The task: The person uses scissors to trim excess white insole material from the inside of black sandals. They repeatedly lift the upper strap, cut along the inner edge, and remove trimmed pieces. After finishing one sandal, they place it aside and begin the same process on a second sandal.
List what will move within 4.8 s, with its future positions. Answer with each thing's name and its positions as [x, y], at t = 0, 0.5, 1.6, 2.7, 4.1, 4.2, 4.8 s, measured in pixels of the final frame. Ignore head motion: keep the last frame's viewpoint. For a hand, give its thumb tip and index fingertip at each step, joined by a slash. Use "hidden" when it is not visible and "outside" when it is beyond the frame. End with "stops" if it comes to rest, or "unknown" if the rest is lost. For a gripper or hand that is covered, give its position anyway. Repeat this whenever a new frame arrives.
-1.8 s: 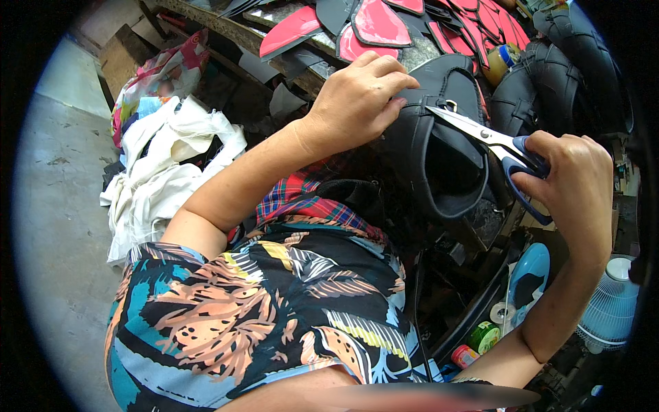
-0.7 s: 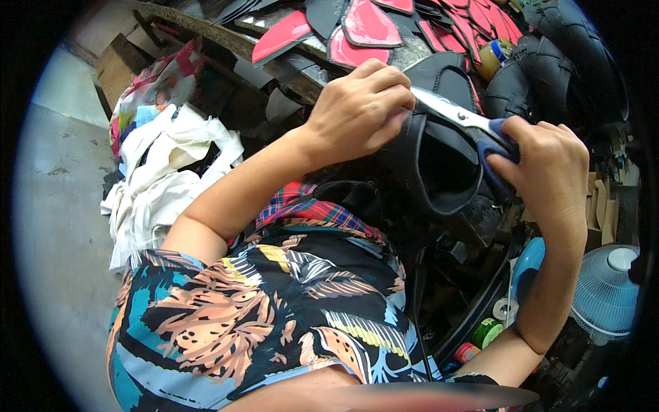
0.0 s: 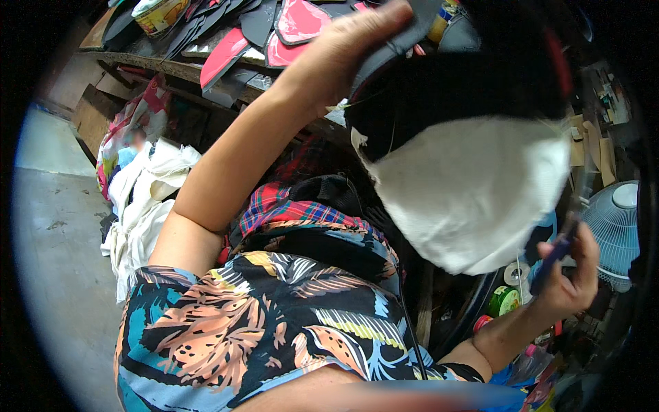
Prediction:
blue-handled scissors: [573, 218] [488, 197] [474, 185] [482, 186] [463, 201] [462, 202] [444, 193]
black shoe upper with white lining: [458, 113] [425, 135] [413, 137] [419, 136] [442, 141] stops
left hand: [404, 25]/[412, 40] [442, 99]/[460, 78] [432, 131]/[441, 123] [402, 257]/[421, 237] [390, 149]/[397, 154] [394, 149]/[398, 155] [407, 130]/[405, 130]
right hand: [536, 242]/[574, 219] [493, 226]/[509, 212] [483, 215]/[499, 200] [487, 214]/[504, 201] [466, 230]/[481, 216] [466, 233]/[481, 219] [454, 222]/[471, 204]

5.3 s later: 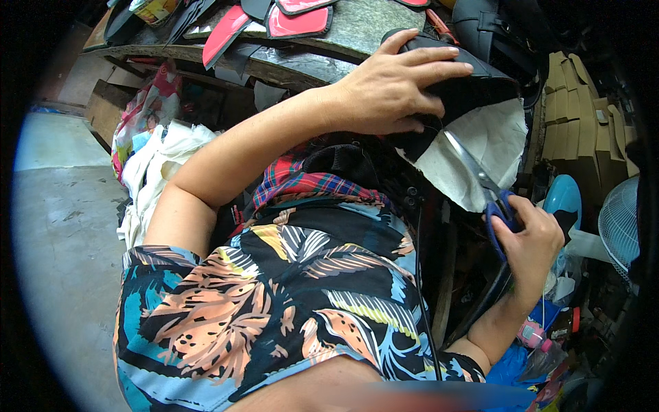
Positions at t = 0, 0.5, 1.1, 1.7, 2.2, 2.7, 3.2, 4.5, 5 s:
blue-handled scissors: [488, 187] [489, 192] [495, 196] [502, 196] [476, 190] [464, 179] [511, 198] [435, 27] outside
black shoe upper with white lining: [463, 108] [466, 110] [465, 111] [468, 113] [469, 114] [468, 115] [461, 106] outside hidden
left hand: [420, 113]/[425, 116] [429, 113]/[427, 113] [416, 124]/[419, 129] [425, 123]/[425, 127] [431, 106]/[439, 107] [431, 106]/[437, 106] [409, 172]/[441, 150] outside unknown
right hand: [495, 217]/[513, 198] [498, 227]/[515, 207] [502, 233]/[520, 213] [505, 233]/[524, 212] [485, 224]/[503, 204] [475, 213]/[494, 200] [513, 233]/[530, 215] [421, 32]/[437, 22] [499, 43]/[540, 12]

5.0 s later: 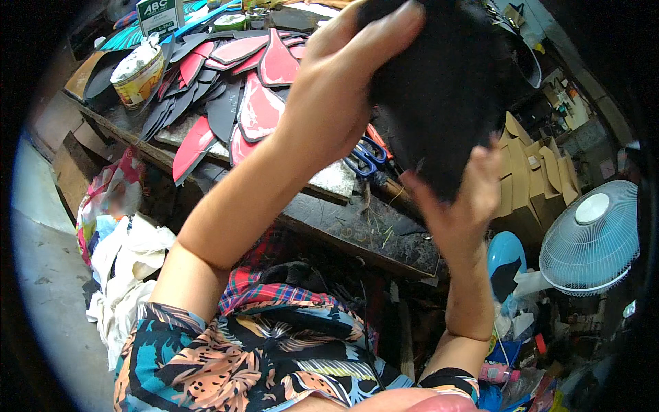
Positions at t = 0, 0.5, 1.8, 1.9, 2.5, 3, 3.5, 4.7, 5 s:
black shoe upper with white lining: [438, 93] [481, 35] [469, 27] [472, 28] [475, 32] [473, 33] [511, 29] [332, 182] [327, 178]
stack of black shoe uppers: [520, 57] [490, 56] [477, 44] [481, 45] [483, 49] [482, 51] [513, 52] [312, 210] [321, 194]
left hand: [404, 38]/[409, 2] [405, 140]/[411, 118] [402, 158]/[408, 143] [403, 159]/[408, 144] [402, 161]/[408, 146] [403, 161]/[407, 148] [404, 146]/[409, 127] [351, 107]/[344, 54] [369, 139]/[372, 126]
right hand: [404, 174]/[436, 140] [510, 72]/[521, 38] [484, 40]/[515, 17] [490, 43]/[519, 22] [500, 51]/[527, 26] [494, 45]/[517, 24] [522, 51]/[544, 40] [371, 255]/[342, 233] [349, 242]/[343, 215]

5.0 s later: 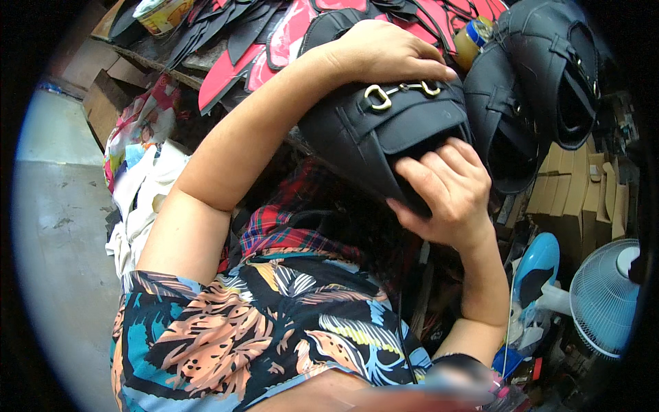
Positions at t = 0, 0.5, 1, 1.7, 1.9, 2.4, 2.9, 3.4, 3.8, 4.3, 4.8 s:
black shoe upper with white lining: [386, 118] [388, 113] [389, 112] [388, 109] [387, 109] [391, 110] [394, 110] [396, 107] hidden hidden hidden
stack of black shoe uppers: [381, 139] [385, 136] [393, 133] [393, 131] [392, 130] [396, 130] [399, 129] [404, 128] [335, 110] [326, 90] [350, 96]
stack of black shoe uppers: [551, 67] [551, 67] [557, 54] [553, 49] [552, 45] [551, 46] [547, 45] hidden [440, 133] [439, 132] [439, 123]
left hand: [440, 84]/[444, 71] [442, 79]/[433, 67] [443, 81]/[434, 67] [440, 79]/[431, 67] [440, 78]/[431, 66] [444, 80]/[431, 66] [433, 77]/[444, 68] [430, 71]/[449, 65] outside [300, 108]/[305, 97] [339, 103]/[347, 106]
right hand: [399, 196]/[399, 166] [414, 199]/[426, 159] [537, 107]/[567, 94] [533, 94]/[565, 81] [534, 86]/[564, 74] [534, 82]/[559, 71] [549, 76]/[564, 69] [629, 152]/[627, 160] [448, 244]/[464, 233] [425, 254]/[444, 212] [451, 229]/[477, 201]

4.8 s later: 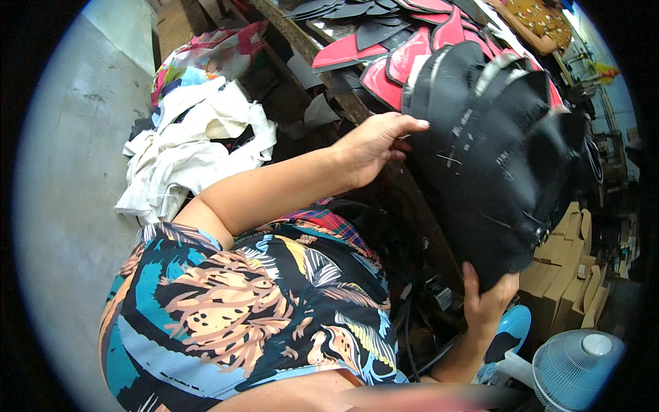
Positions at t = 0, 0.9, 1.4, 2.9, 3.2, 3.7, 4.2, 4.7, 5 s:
stack of black shoe uppers: [494, 170] [479, 92] [275, 1] [201, 71] [176, 69] stops
stack of black shoe uppers: [578, 150] [578, 150] [578, 150] [578, 150] [578, 150] [569, 168] [614, 221] [470, 200] [464, 193]
stack of black shoe uppers: [556, 196] [556, 196] [556, 196] [556, 196] [556, 196] [556, 196] [556, 196] [556, 196] [547, 211]
left hand: [421, 119]/[422, 125] outside outside [198, 51]/[182, 27] [327, 5]/outside [459, 185]/[486, 153] [467, 190]/[490, 162] [458, 173]/[460, 171] [441, 159]/[451, 169]
right hand: [464, 264]/[494, 249] [425, 228]/[462, 200] [296, 86]/[309, 61] [388, 244]/[361, 182] [482, 277]/[504, 236] [566, 183]/[584, 177] [590, 249]/[601, 258] [506, 272]/[518, 264] [490, 222]/[509, 225]

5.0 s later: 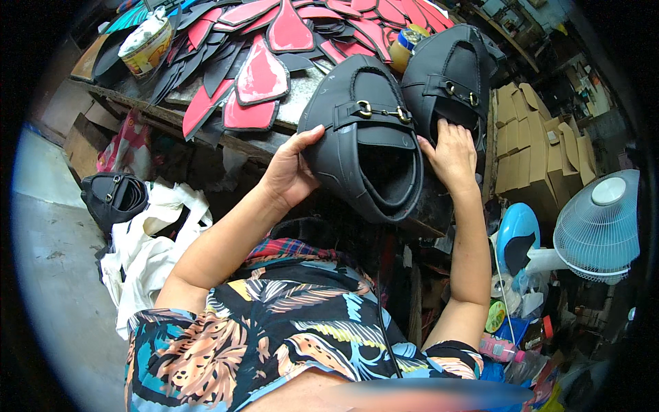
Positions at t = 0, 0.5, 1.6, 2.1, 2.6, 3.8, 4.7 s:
stack of black shoe uppers: [448, 88] [513, 97] [380, 124] [381, 122] [386, 120] [117, 173] [107, 179]
left hand: [315, 125]/[335, 125] [329, 114]/[349, 116] [351, 212]/[341, 166] [409, 226]/[424, 188] [408, 210]/[422, 187] [159, 195]/[163, 171] [115, 222]/[102, 216]
right hand: [420, 138]/[440, 127] [533, 133]/[533, 126] [384, 220]/[402, 190] [494, 175]/[478, 160] [464, 164]/[456, 152] [456, 157]/[454, 145] [451, 148]/[448, 140]

